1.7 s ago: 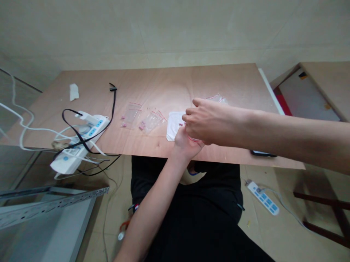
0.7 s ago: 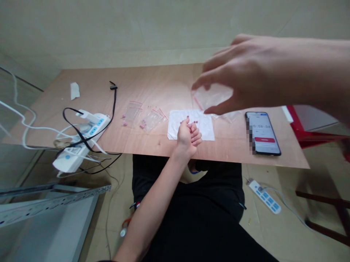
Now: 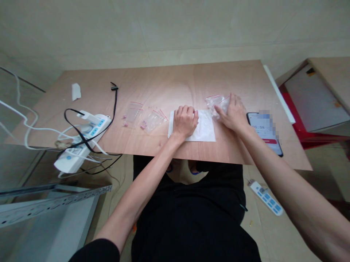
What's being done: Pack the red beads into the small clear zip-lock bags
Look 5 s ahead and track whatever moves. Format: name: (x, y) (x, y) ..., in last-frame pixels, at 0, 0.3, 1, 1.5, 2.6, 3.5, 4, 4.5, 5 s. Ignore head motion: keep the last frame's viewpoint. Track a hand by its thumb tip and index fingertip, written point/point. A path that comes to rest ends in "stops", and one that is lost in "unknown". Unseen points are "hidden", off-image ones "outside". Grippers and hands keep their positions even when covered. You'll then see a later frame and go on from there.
small clear zip-lock bag: (155, 119) (156, 116) (167, 126) (185, 133) (197, 135) (206, 123) (221, 112) (228, 106) (233, 102)
handful of red beads: hidden hidden hidden hidden hidden hidden hidden (193, 136) (193, 123)
left hand: (195, 111)/(194, 114) (160, 113)/(154, 110) (160, 116)/(159, 114) (188, 127)/(187, 127) (193, 131)/(191, 132) (172, 110)/(188, 111) unknown
right hand: (215, 107)/(230, 92) (219, 103)/(234, 88) (192, 118)/(188, 116) (188, 133)/(182, 132) (189, 158)/(187, 114) (191, 136)/(191, 113) (186, 115)/(209, 122) unknown

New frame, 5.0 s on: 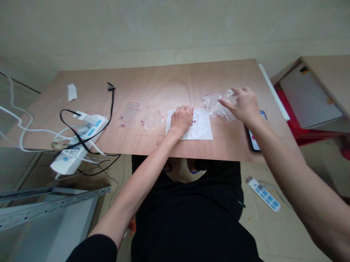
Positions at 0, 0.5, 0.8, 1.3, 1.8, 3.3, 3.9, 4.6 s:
small clear zip-lock bag: (229, 100) (221, 106) hidden hidden hidden hidden hidden hidden
small clear zip-lock bag: (153, 119) (153, 119) (153, 119) (153, 117) (161, 116) (209, 101) (207, 101) (217, 104)
left hand: (193, 109)/(189, 112) (194, 113)/(192, 115) (169, 110)/(168, 111) (154, 114)/(154, 116) (171, 105)/(169, 110) (198, 127)/(198, 126) (192, 118)/(192, 118) (195, 118)/(194, 118)
right hand: (217, 100)/(229, 89) (218, 104)/(228, 93) (222, 100)/(231, 88) (218, 98)/(224, 84) (173, 115)/(170, 119) (195, 127)/(188, 128) (204, 119)/(199, 110) (193, 130)/(191, 109)

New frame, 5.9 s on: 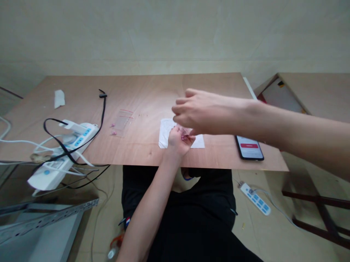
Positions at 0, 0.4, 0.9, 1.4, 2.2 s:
small clear zip-lock bag: hidden (219, 107) (211, 115) hidden hidden
small clear zip-lock bag: (121, 122) (121, 122) (121, 122) (124, 119) (176, 142)
handful of red beads: (184, 137) (183, 135) (180, 132) (178, 130) (178, 130)
left hand: (180, 124)/(183, 128) (185, 118)/(184, 123) (182, 119)/(180, 122) (127, 117)/(127, 121) (174, 134)/(174, 141)

